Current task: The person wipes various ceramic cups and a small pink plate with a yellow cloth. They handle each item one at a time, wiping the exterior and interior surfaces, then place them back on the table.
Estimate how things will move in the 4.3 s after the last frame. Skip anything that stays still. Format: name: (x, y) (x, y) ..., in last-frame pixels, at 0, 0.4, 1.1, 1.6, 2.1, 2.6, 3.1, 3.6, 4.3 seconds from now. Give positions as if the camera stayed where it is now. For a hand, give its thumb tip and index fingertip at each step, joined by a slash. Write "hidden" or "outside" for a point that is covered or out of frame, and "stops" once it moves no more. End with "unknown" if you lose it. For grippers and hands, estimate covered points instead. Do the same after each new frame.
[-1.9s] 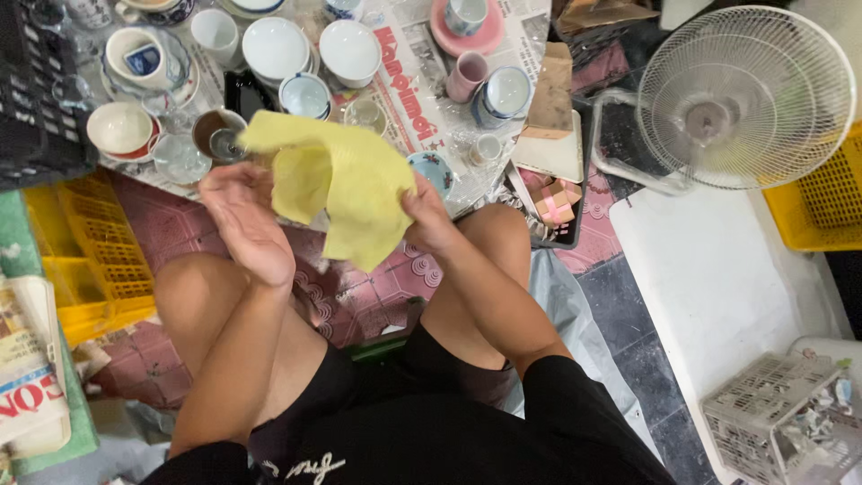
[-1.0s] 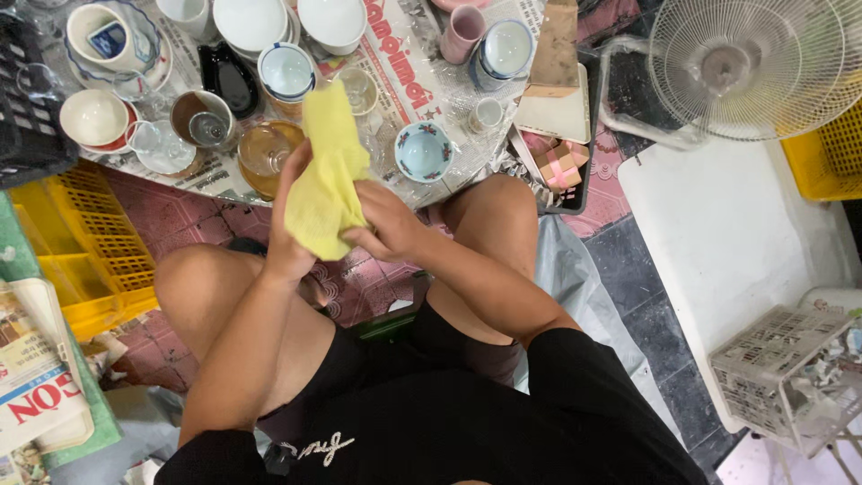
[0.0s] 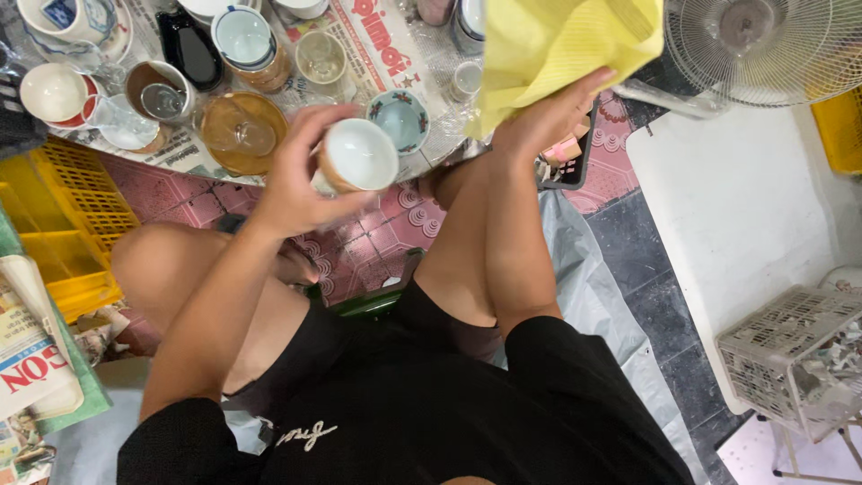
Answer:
yellow cloth: (566, 54) (563, 56) (573, 67) (557, 85) (426, 146) (392, 149) (284, 131) (342, 136) (285, 177)
small orange and white bowl: (357, 156) (408, 128) (406, 117) (409, 117) (404, 106) stops
pink cup with blue characters: (434, 8) (434, 8) (434, 8) (434, 8) outside outside outside (275, 174) (275, 199)
left hand: (369, 198)/(349, 111) (407, 158)/(403, 93) (404, 150)/(399, 90) (418, 157)/(403, 85) (440, 32)/outside (443, 9)/outside outside (254, 184)/(268, 139) (263, 156)/(298, 163)
right hand: (607, 81)/(592, 50) (623, 92)/(608, 67) (632, 90)/(621, 63) (609, 98)/(596, 74) (519, 124)/(494, 120) (468, 94)/(452, 111) (371, 64)/(345, 73) (370, 106)/(352, 99) (298, 222)/(292, 199)

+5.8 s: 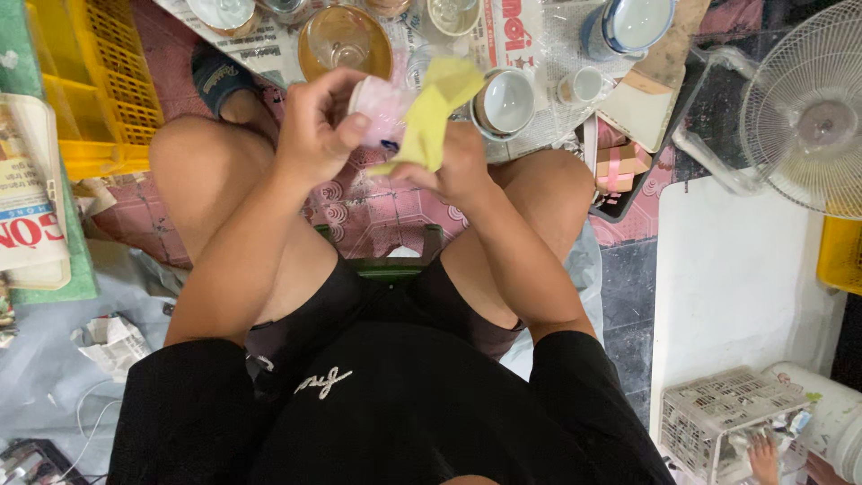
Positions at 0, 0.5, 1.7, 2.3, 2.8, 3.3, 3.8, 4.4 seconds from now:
yellow cloth: (431, 115) (388, 140) (451, 97) (436, 121) (397, 104) (395, 137) (440, 166) (441, 155)
pink cup with blue characters: (381, 112) (351, 138) (375, 122) (327, 137) (271, 112) (268, 128) (369, 205) (401, 200)
left hand: (365, 122)/(374, 91) (338, 87)/(369, 138) (375, 179)/(336, 95) (330, 190)/(346, 96) (270, 159)/(306, 70) (297, 187)/(299, 93) (350, 260)/(394, 205) (393, 253)/(418, 181)
right hand: (389, 177)/(403, 141) (398, 182)/(378, 156) (444, 138)/(444, 123) (436, 169)/(429, 115) (471, 111)/(461, 74) (498, 89)/(506, 80) (515, 99)/(546, 41) (478, 115)/(500, 80)

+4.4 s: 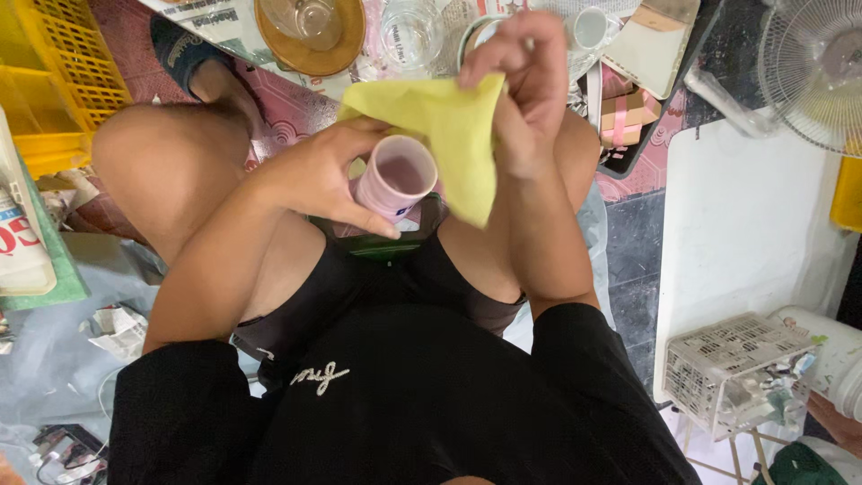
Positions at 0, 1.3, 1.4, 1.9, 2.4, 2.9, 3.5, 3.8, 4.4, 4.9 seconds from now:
yellow cloth: (438, 128) (352, 108) (349, 105) (361, 3) outside (438, 85) (464, 47) (456, 45) (456, 73) (355, 122)
pink cup with blue characters: (396, 179) hidden hidden (351, 122) (380, 100) (369, 117) (391, 104) (389, 104) (335, 60) (320, 49)
left hand: (389, 239)/(414, 156) (385, 153)/(373, 102) (384, 148)/(373, 94) (366, 136)/(359, 76) (366, 142)/(350, 51) (344, 136)/(337, 79) (370, 151)/(368, 53) (372, 151)/(362, 54) (321, 99)/(305, 18) (336, 91)/(322, 26)
right hand: (480, 79)/(506, 34) (374, 165)/(378, 141) (376, 163)/(372, 135) (387, 163)/(380, 143) (396, 149)/(390, 125) (391, 221)/(376, 162) (413, 207)/(386, 134) (416, 193)/(396, 135) (496, 116)/(445, 108) (405, 119)/(426, 42)

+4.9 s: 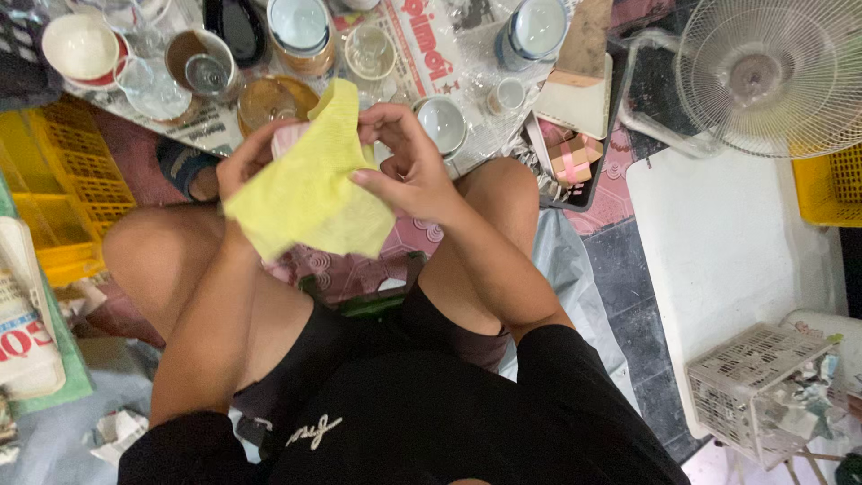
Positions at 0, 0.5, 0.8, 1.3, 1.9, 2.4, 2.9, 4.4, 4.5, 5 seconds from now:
yellow cloth: (317, 186) (313, 152) (331, 156) (318, 130) (307, 135) (303, 127) (307, 116) (398, 181) (402, 187) (393, 192)
pink cup with blue characters: (287, 139) (292, 139) (295, 140) (321, 125) (307, 162) (308, 156) (310, 149) (353, 171) (356, 171) (357, 163)
left hand: (303, 167)/(287, 123) (315, 170)/(286, 117) (326, 177)/(301, 120) (336, 179)/(295, 125) (265, 168)/(298, 136) (286, 165)/(298, 126) (328, 182)/(282, 119) (341, 201)/(327, 139) (344, 204)/(328, 140) (342, 194)/(338, 162)
right hand: (356, 177)/(362, 118) (355, 178)/(359, 134) (358, 172)/(362, 143) (358, 167)/(345, 142) (357, 185)/(345, 171) (356, 182)/(348, 166) (356, 172)/(350, 149) (364, 166)/(344, 123) (364, 168)/(348, 124) (367, 163)/(357, 137)

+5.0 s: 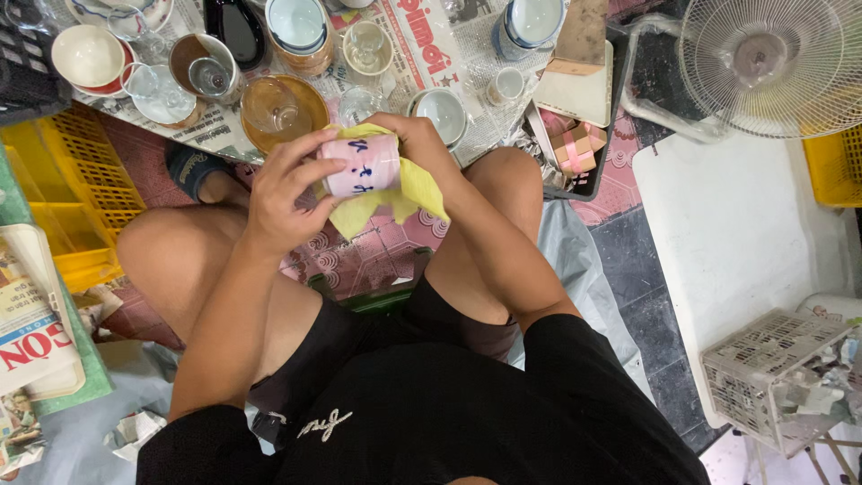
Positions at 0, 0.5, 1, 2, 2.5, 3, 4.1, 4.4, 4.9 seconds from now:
yellow cloth: (397, 191) (388, 204) (399, 183) (356, 173) (379, 160) (394, 167) (427, 199) (533, 228) (507, 222)
pink cup with blue characters: (360, 164) (360, 170) (357, 168) (360, 197) (371, 178) (382, 190) (346, 155) (441, 66) (458, 43)
left hand: (347, 195)/(340, 162) (343, 196)/(325, 149) (355, 202)/(324, 138) (334, 194)/(340, 166) (366, 209)/(337, 144) (351, 208)/(357, 168) (367, 171)/(325, 119) (442, 108)/(429, 40) (447, 77)/(448, 10)
right hand: (370, 164)/(360, 139) (372, 167)/(361, 153) (368, 156)/(366, 134) (362, 182)/(350, 175) (376, 160)/(379, 147) (374, 164)/(387, 153) (430, 169)/(448, 159) (527, 195)/(521, 199) (491, 211)/(486, 200)

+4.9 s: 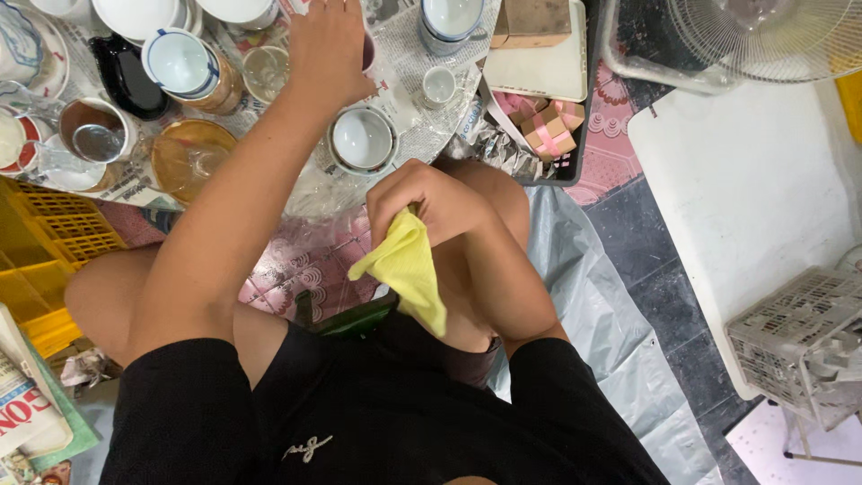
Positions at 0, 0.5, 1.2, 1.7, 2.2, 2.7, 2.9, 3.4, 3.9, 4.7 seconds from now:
yellow cloth: (407, 267) (397, 259) (386, 223) (373, 174) (256, 174) (213, 239) (208, 210) (185, 199) (200, 186) (187, 177)
pink cup with blue characters: (364, 51) (356, 60) (346, 65) stops
small white cup: (436, 88) (436, 88) (441, 89) (293, 149) (220, 256) (94, 271) (99, 244) (168, 243) (200, 227) (225, 207)
left hand: (369, 84)/(351, 13) (358, 87)/(349, 28) (444, 109)/(430, 72) (318, 167)/(276, 122) (239, 282)/(241, 233) (100, 298)/(136, 239) (104, 261)/(128, 207) (199, 267)/(179, 213) (168, 231)/(222, 208) (185, 216)/(225, 200)
right hand: (387, 258)/(382, 245) (382, 250)/(378, 231) (389, 206)/(391, 179) (376, 142)/(383, 112) (257, 182)/(286, 161) (277, 228)/(270, 209) (276, 167)/(280, 169) (260, 257)/(259, 238) (244, 251)/(236, 235) (245, 237)/(230, 221)

